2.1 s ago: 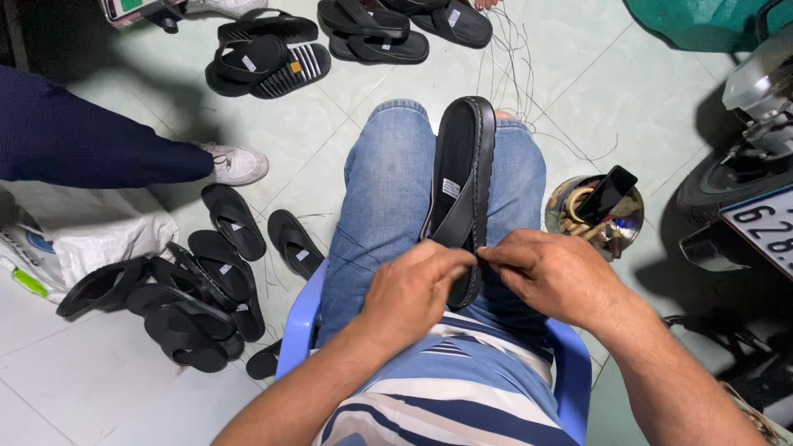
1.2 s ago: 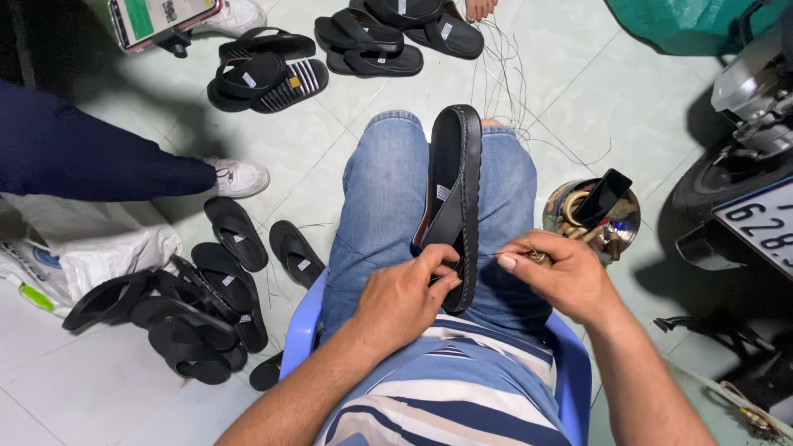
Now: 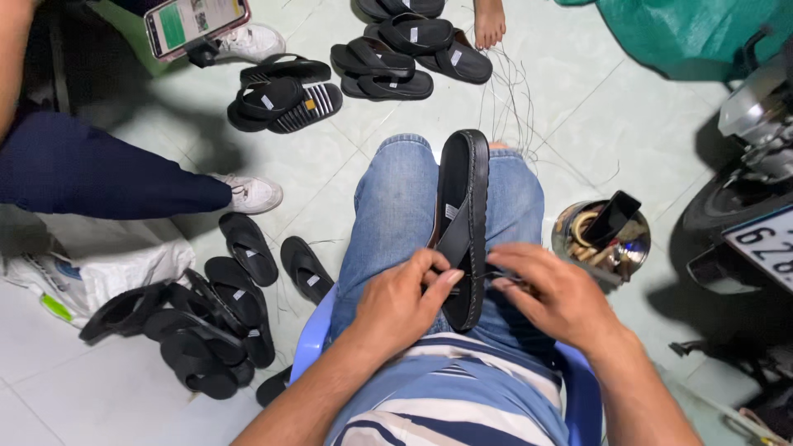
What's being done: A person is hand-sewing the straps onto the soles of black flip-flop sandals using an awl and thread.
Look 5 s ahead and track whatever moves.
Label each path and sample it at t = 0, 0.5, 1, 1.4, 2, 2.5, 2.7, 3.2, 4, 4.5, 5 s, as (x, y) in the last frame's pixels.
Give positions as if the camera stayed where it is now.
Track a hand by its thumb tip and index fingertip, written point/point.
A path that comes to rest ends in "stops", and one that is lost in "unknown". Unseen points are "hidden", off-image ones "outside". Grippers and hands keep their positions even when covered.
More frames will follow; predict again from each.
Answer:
wooden-handled sewing awl: (515, 280) (516, 264) (520, 286) hidden hidden hidden hidden hidden hidden (526, 274) (520, 274)
black sewing thread: hidden hidden hidden hidden hidden hidden hidden hidden hidden (487, 271) (452, 282)
left hand: (453, 281)/(442, 271) (435, 315)/(453, 314) (453, 291)/(457, 263) (266, 264)/(296, 240) (466, 295)/(459, 277) (480, 291)/(479, 286) (479, 291)/(477, 284) (448, 316)/(442, 314) (466, 278)/(471, 266) (454, 295)/(454, 278) (455, 298)/(453, 283)
right hand: (505, 282)/(499, 258) (490, 277)/(488, 270) (499, 299)/(498, 296) (570, 268)/(543, 238) (508, 289)/(484, 277) (509, 293)/(489, 280) (507, 285)/(489, 276) (498, 294)/(487, 288) (554, 291)/(521, 266) (502, 283)/(504, 283) (468, 300)/(459, 289)

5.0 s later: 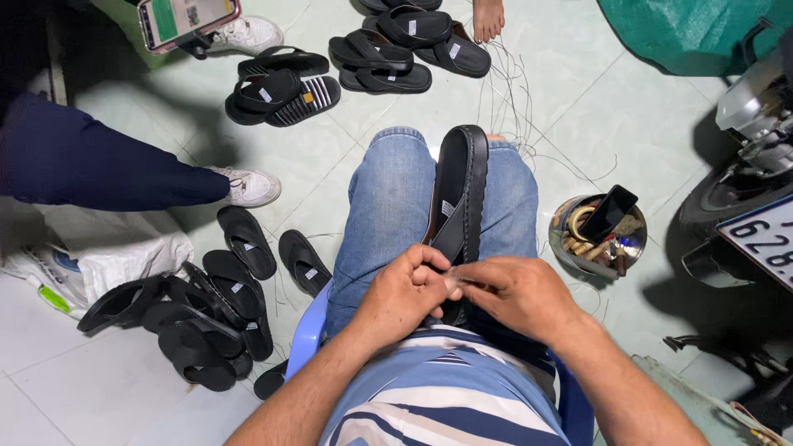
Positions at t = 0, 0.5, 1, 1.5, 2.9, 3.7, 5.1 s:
left hand: (452, 288)/(449, 274) (454, 296)/(431, 275) (463, 306)/(443, 262) (425, 312)/(446, 327) (460, 284)/(453, 264) (477, 277)/(475, 272) (459, 264)/(468, 254)
right hand: (465, 291)/(456, 280) (783, 155)/(779, 164) (482, 278)/(480, 259) (485, 268)/(483, 263) (498, 276)/(478, 267) (504, 273)/(489, 263) (558, 279)/(526, 251)

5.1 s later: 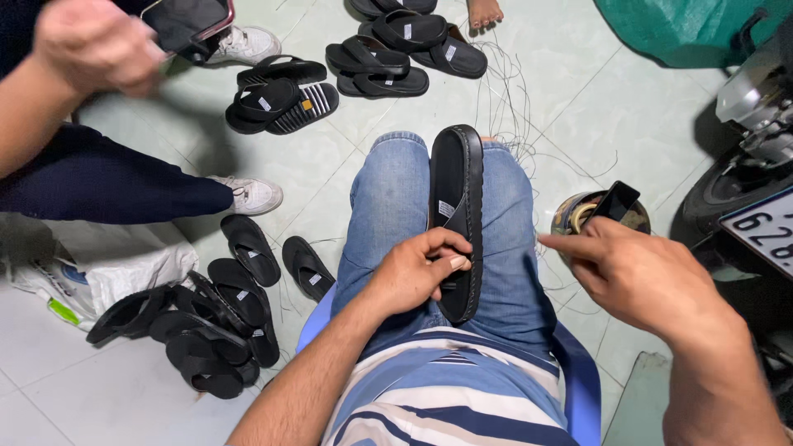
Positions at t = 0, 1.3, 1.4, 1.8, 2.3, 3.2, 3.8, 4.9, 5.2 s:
wooden-handled sewing awl: hidden hidden (657, 190) (511, 254) (519, 266) hidden hidden hidden hidden
black sewing thread: hidden (664, 166) (450, 281) hidden hidden hidden hidden hidden hidden
left hand: (460, 267)/(468, 257) (441, 281)/(442, 276) (440, 291)/(435, 295) (426, 316)/(449, 313) (446, 282)/(454, 252) (462, 283)/(457, 263) (474, 274)/(475, 267) (461, 297)/(464, 295) (464, 297)/(471, 293)

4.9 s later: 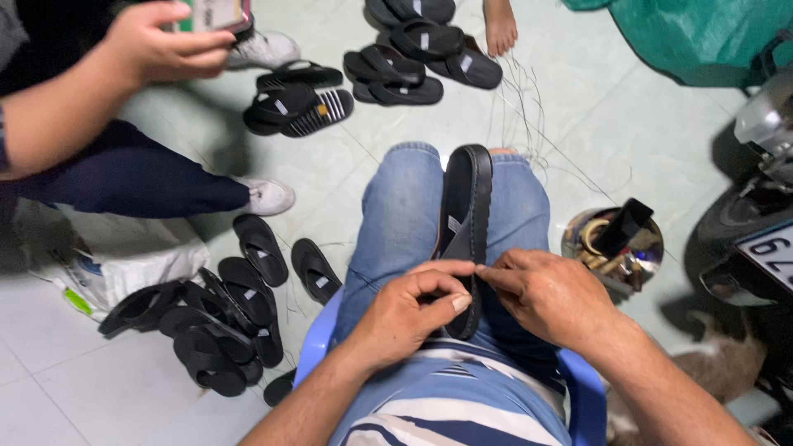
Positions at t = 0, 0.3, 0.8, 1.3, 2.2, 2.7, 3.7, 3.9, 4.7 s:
wooden-handled sewing awl: hidden hidden hidden hidden hidden (771, 180) (518, 264) (525, 283) hidden
left hand: (464, 307)/(468, 305) (468, 307)/(475, 303) (449, 278)/(431, 269) (459, 290)/(467, 272) (448, 303)/(447, 275) (427, 279)/(424, 293) (448, 279)/(456, 254) (458, 301)/(463, 262) (451, 296)/(450, 278)
right hand: (500, 295)/(486, 282) (500, 303)/(478, 277) (495, 292)/(483, 283) (502, 301)/(484, 286) (475, 290)/(463, 282) (588, 212)/(589, 197) (489, 275)/(485, 269) (496, 298)/(495, 297) (511, 285)/(487, 271)

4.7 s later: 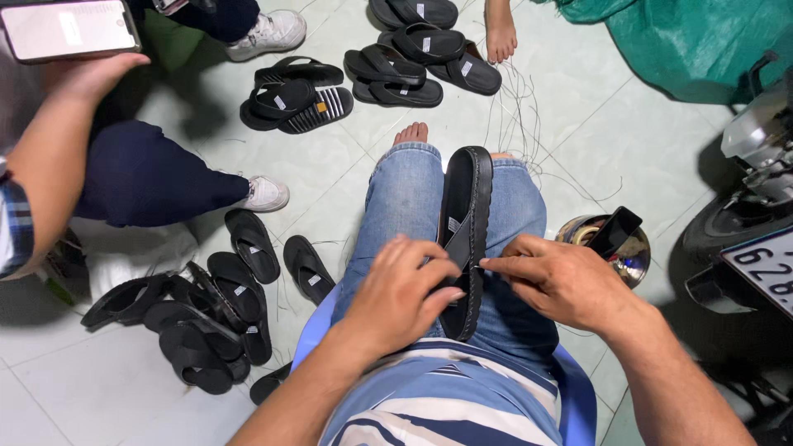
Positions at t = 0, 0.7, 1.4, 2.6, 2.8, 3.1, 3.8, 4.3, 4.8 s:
wooden-handled sewing awl: hidden hidden hidden hidden hidden (549, 261) (545, 286) (543, 273) (537, 275)
black sewing thread: hidden hidden hidden hidden hidden (500, 261) (461, 293) (462, 279) (458, 281)
left hand: (455, 297)/(453, 279) (471, 285)/(470, 281) (474, 290)/(474, 286) (466, 289)/(479, 268) (465, 273)/(477, 252) (465, 297)/(457, 276) (461, 312)/(454, 296) (460, 310)/(453, 293) (452, 307)/(448, 286)
right hand: (512, 288)/(489, 274) (514, 282)/(491, 272) (500, 286)/(492, 277) (508, 296)/(490, 277) (572, 286)/(543, 253) (514, 274)/(511, 269) (511, 294)/(507, 292) (511, 281)/(505, 268) (502, 283)/(504, 281)

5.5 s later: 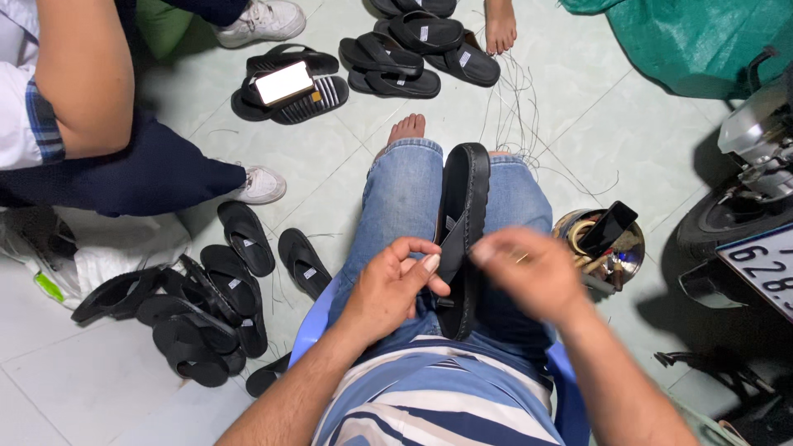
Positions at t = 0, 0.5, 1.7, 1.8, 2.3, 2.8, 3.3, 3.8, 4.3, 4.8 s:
black sewing thread: (449, 240) (445, 302) (346, 248) (337, 243) hidden hidden hidden hidden hidden hidden
left hand: (434, 266)/(437, 258) (435, 305)/(428, 308) (408, 287)/(415, 293) (277, 248)/(289, 258) (447, 296)/(452, 258) (472, 283)/(459, 257) (479, 281)/(459, 258) (491, 276)/(463, 256) (487, 287)/(462, 261) (477, 288)/(470, 287)
right hand: (492, 255)/(488, 242) (554, 248)/(546, 208) (519, 273)/(500, 248) (573, 235)/(552, 207) (514, 279)/(489, 262) (512, 277)/(485, 263) (516, 274)/(489, 261) (514, 272)/(499, 260) (502, 274)/(492, 264) (501, 275)/(490, 265)

